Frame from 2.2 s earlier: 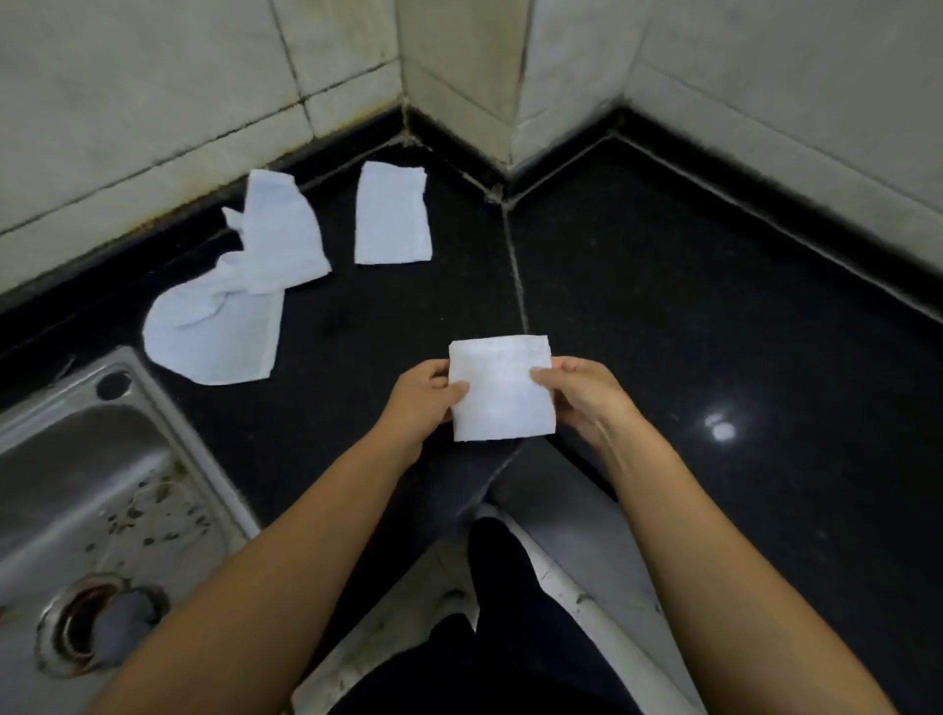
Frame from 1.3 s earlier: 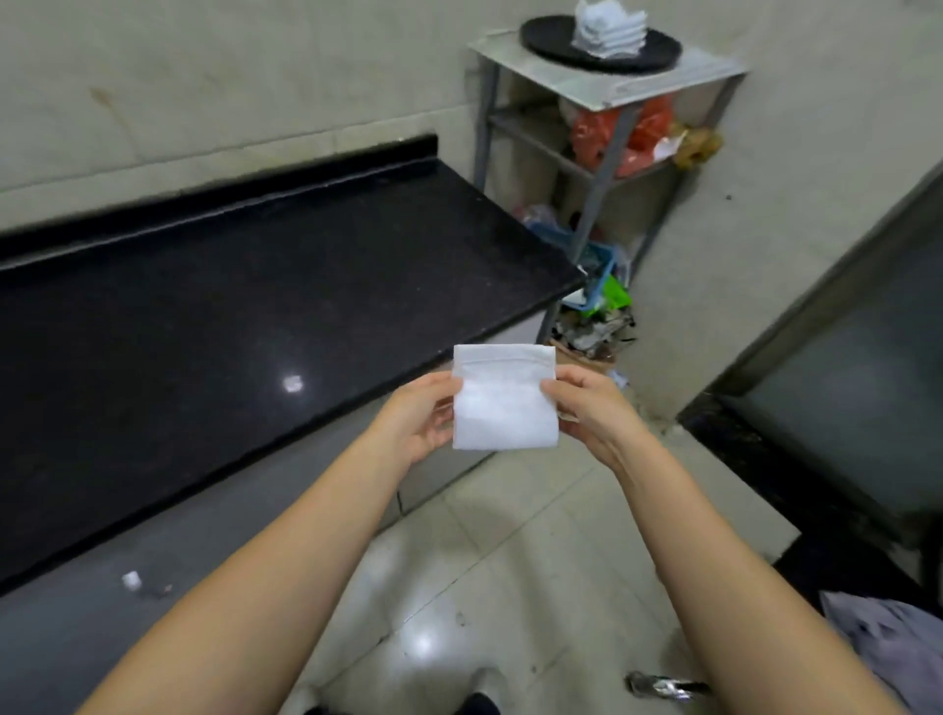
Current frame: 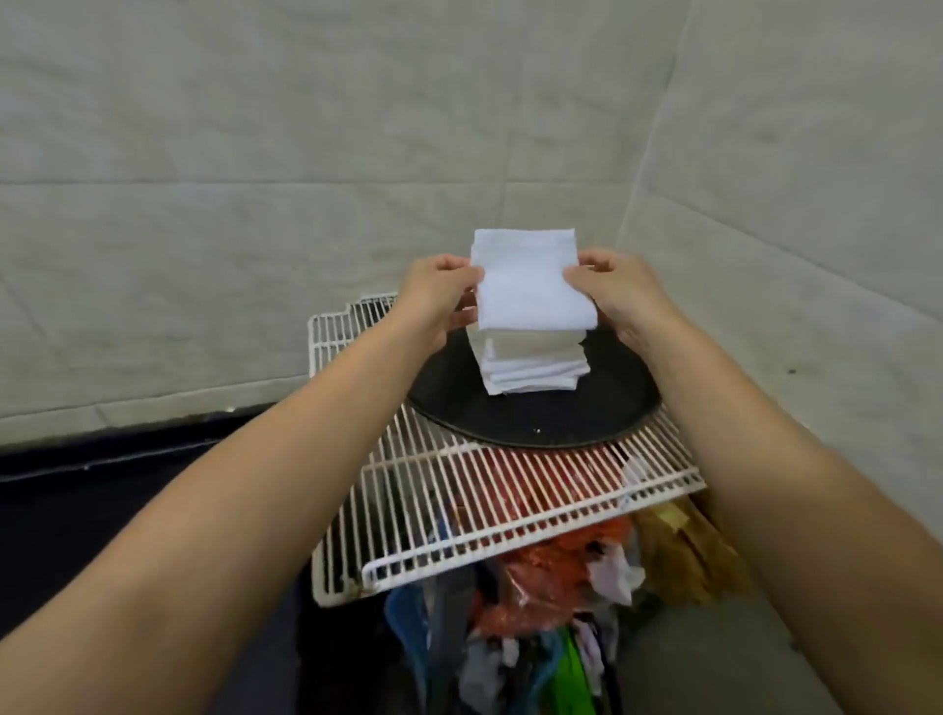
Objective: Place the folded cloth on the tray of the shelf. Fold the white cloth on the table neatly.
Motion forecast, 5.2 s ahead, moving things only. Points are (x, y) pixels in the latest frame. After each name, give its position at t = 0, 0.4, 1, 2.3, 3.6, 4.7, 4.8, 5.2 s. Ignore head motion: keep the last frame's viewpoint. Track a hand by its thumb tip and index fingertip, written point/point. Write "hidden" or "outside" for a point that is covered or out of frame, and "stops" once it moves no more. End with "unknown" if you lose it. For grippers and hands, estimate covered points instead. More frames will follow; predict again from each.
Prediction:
white cloth: (529, 279) (535, 316) (483, 365) hidden hidden hidden hidden hidden
left hand: (482, 275)/(479, 273) (485, 314)/(479, 315) outside unknown
right hand: (565, 272)/(557, 261) (550, 307)/(545, 301) (32, 485)/(53, 460) unknown

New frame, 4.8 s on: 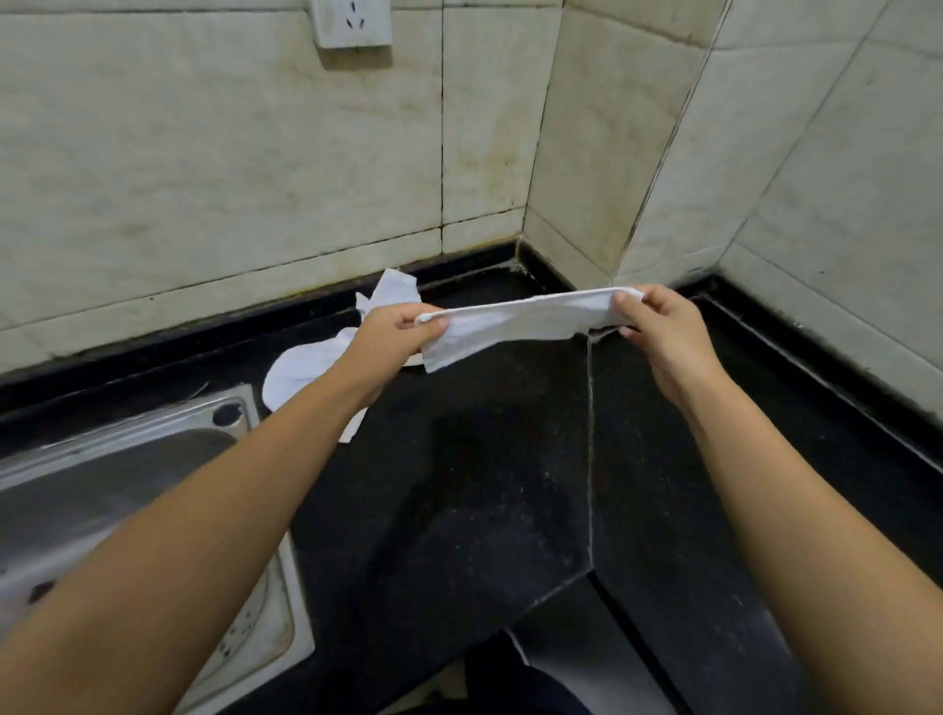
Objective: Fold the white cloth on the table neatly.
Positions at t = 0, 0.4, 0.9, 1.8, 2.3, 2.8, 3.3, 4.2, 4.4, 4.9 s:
white cloth: (519, 321) (520, 484) (513, 462) (493, 450) (489, 328) (494, 459) (483, 446) (487, 462) (490, 462) (497, 437)
left hand: (444, 321)/(455, 323) (457, 515)/(438, 537) (439, 451)/(428, 460) (437, 460)/(440, 472) (451, 320)/(454, 318) (476, 509)/(479, 511) (450, 432)/(441, 422) (457, 494)/(446, 501) (448, 456)/(424, 467) (463, 435)/(458, 432)
right hand: (614, 295)/(609, 298) (604, 510)/(603, 516) (565, 432)/(565, 435) (454, 415)/(454, 419) (516, 302)/(510, 299) (540, 496)/(537, 501) (502, 419)/(503, 415) (521, 468)/(525, 452) (514, 440)/(531, 436) (512, 435)/(513, 431)

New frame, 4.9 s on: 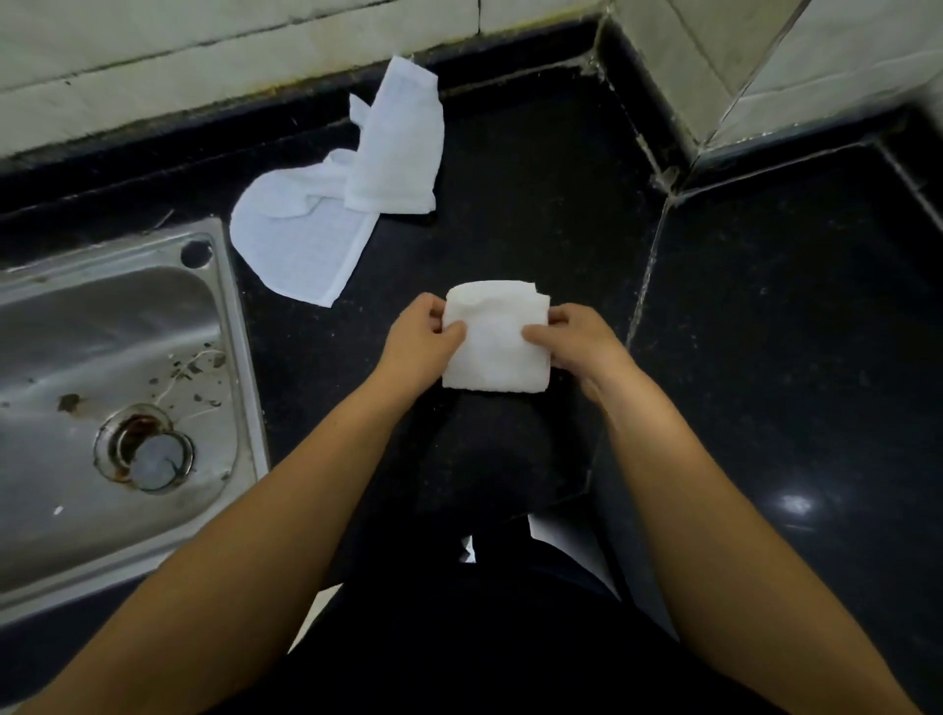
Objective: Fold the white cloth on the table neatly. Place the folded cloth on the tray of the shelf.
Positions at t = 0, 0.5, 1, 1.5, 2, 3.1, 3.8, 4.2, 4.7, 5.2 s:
white cloth: (497, 336) (572, 484) outside hidden hidden hidden hidden hidden hidden hidden
left hand: (459, 321)/(454, 317) (533, 431)/(542, 436) outside unknown
right hand: (524, 329)/(528, 322) (624, 502)/(614, 485) outside unknown

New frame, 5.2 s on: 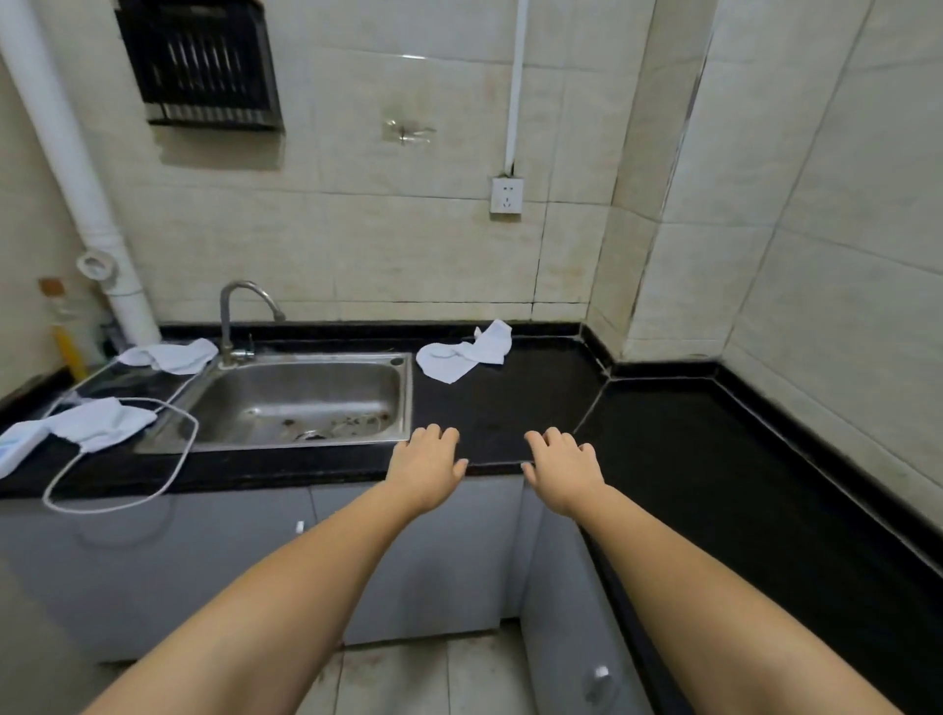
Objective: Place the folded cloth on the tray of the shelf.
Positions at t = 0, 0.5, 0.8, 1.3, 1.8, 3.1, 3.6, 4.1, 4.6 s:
white cloth: (491, 343) (491, 343) (491, 343) (494, 337) (505, 344) (501, 410) (501, 412) (504, 416) (503, 405)
left hand: (463, 454)/(451, 437) (459, 380)/(451, 376) (457, 379)/(453, 375) (481, 363)/(484, 354) (497, 344)/(495, 351) (466, 419)/(464, 427) (462, 393)/(462, 395) (535, 403)/(560, 404) (532, 391)/(559, 388)
right hand: (525, 459)/(531, 436) (498, 387)/(501, 379) (487, 384)/(489, 380) (495, 364)/(493, 361) (513, 350)/(509, 352) (549, 429)/(546, 430) (542, 404)/(544, 407) (543, 422)/(552, 430) (543, 407)/(547, 402)

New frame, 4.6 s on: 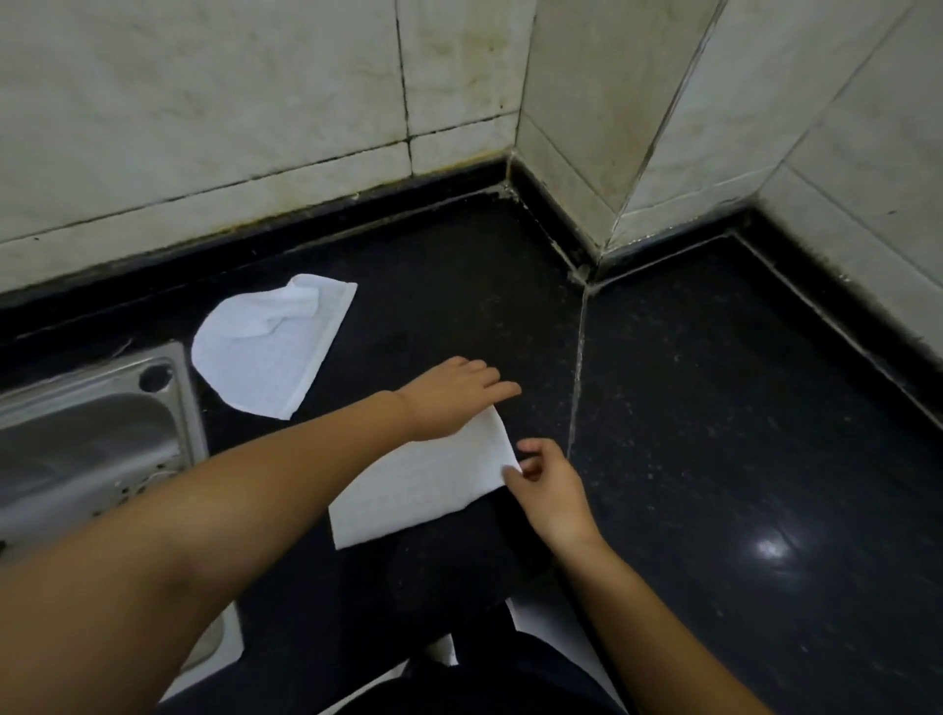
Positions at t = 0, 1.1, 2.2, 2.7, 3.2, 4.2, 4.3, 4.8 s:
white cloth: (423, 479) (370, 487) (522, 638) outside hidden hidden hidden hidden
left hand: (469, 401)/(519, 381) (341, 463)/(311, 476) (493, 592)/(505, 591) outside unknown
right hand: (506, 462)/(512, 446) (424, 449)/(434, 441) (558, 614)/(546, 577) outside unknown

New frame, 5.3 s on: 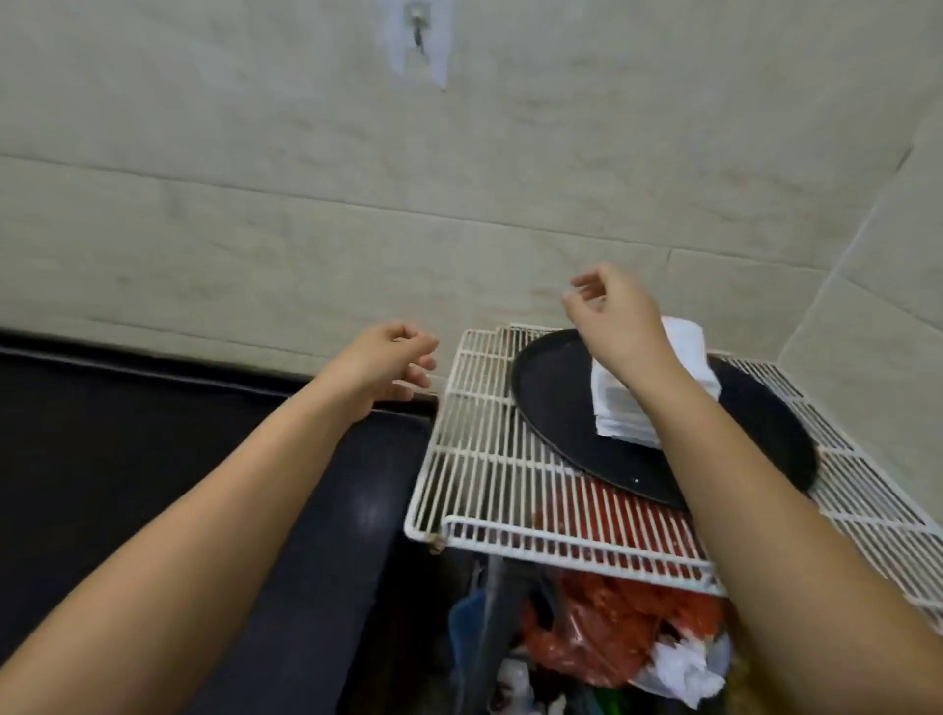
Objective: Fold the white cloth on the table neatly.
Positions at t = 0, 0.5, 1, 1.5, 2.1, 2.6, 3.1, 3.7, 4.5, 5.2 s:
left hand: (434, 335)/(429, 347) outside outside outside outside outside outside outside outside outside
right hand: (568, 291)/(572, 284) outside outside outside outside outside outside outside outside outside

